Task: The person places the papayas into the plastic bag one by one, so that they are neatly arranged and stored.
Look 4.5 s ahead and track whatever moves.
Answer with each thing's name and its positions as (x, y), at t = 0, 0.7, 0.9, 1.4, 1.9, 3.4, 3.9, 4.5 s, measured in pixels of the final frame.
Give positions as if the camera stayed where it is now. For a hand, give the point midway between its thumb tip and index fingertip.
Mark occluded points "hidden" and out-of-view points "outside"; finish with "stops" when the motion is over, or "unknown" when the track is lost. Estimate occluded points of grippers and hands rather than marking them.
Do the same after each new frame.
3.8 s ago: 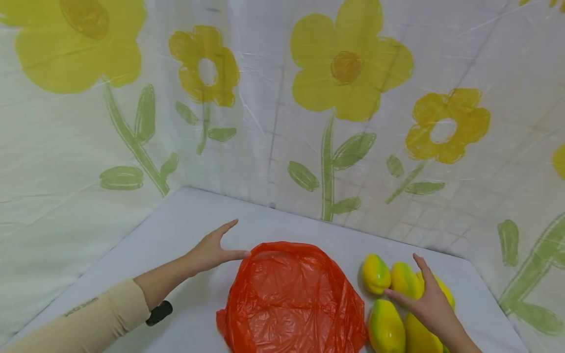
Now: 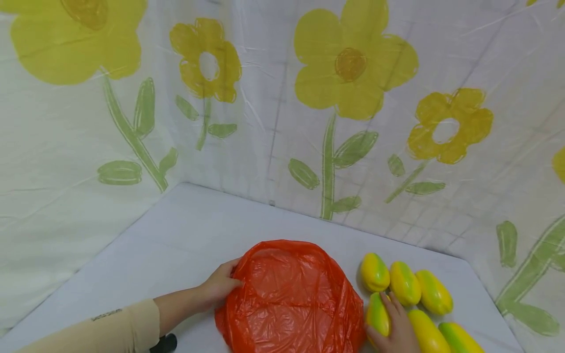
yellow-green papaya: (378, 318) (371, 298) (364, 291) (334, 269) (307, 257) (262, 266) stops
right hand: (368, 308) (364, 284) (358, 277) (330, 254) (304, 244) (261, 252) stops

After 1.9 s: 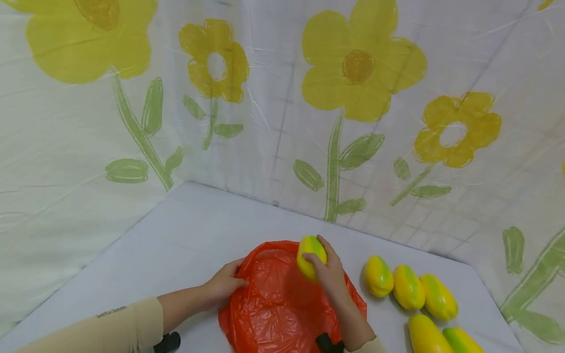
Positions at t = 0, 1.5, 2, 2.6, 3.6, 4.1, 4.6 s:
yellow-green papaya: (312, 258) (266, 266) (265, 268) (264, 267) (276, 272) stops
right hand: (308, 245) (265, 253) (261, 256) (262, 255) (299, 239) (336, 237) (367, 241)

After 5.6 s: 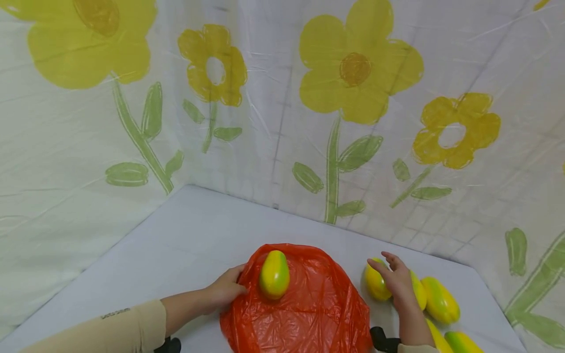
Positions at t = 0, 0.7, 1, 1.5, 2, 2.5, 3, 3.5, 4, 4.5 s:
yellow-green papaya: (378, 280) (373, 276) (369, 275) (369, 276) (370, 276) (373, 269) (363, 261) (342, 260) (314, 261) (296, 265)
right hand: (373, 257) (367, 266) (363, 267) (363, 268) (365, 267) (370, 258) (358, 250) (337, 248) (308, 251) (290, 254)

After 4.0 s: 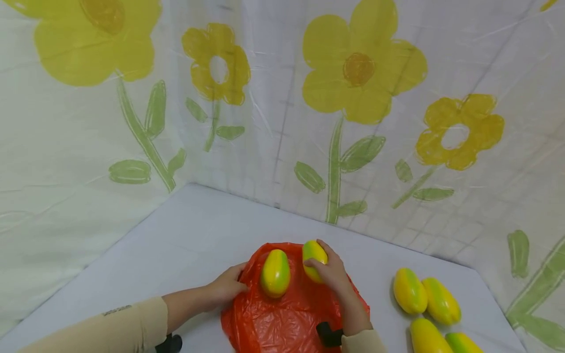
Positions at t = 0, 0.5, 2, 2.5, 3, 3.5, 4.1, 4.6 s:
yellow-green papaya: (315, 261) (298, 264) (292, 268) stops
right hand: (309, 251) (291, 253) (286, 254) (286, 254) (288, 251) (289, 251) (305, 247) (315, 256)

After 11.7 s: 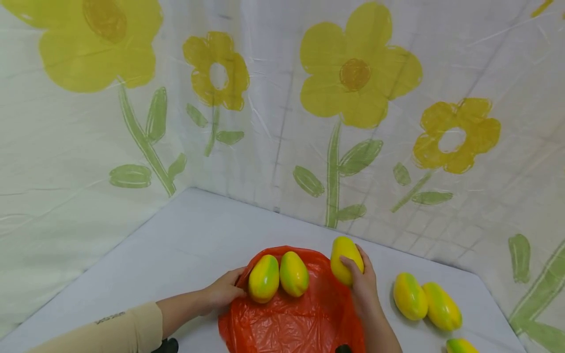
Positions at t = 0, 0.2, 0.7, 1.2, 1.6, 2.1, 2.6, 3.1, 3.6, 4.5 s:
mostly yellow papaya: (346, 261) (337, 263) (326, 270) (324, 275) stops
right hand: (348, 250) (338, 253) (324, 260) (321, 264) (320, 264) (319, 266) (318, 266) (322, 262) (338, 255) (385, 251)

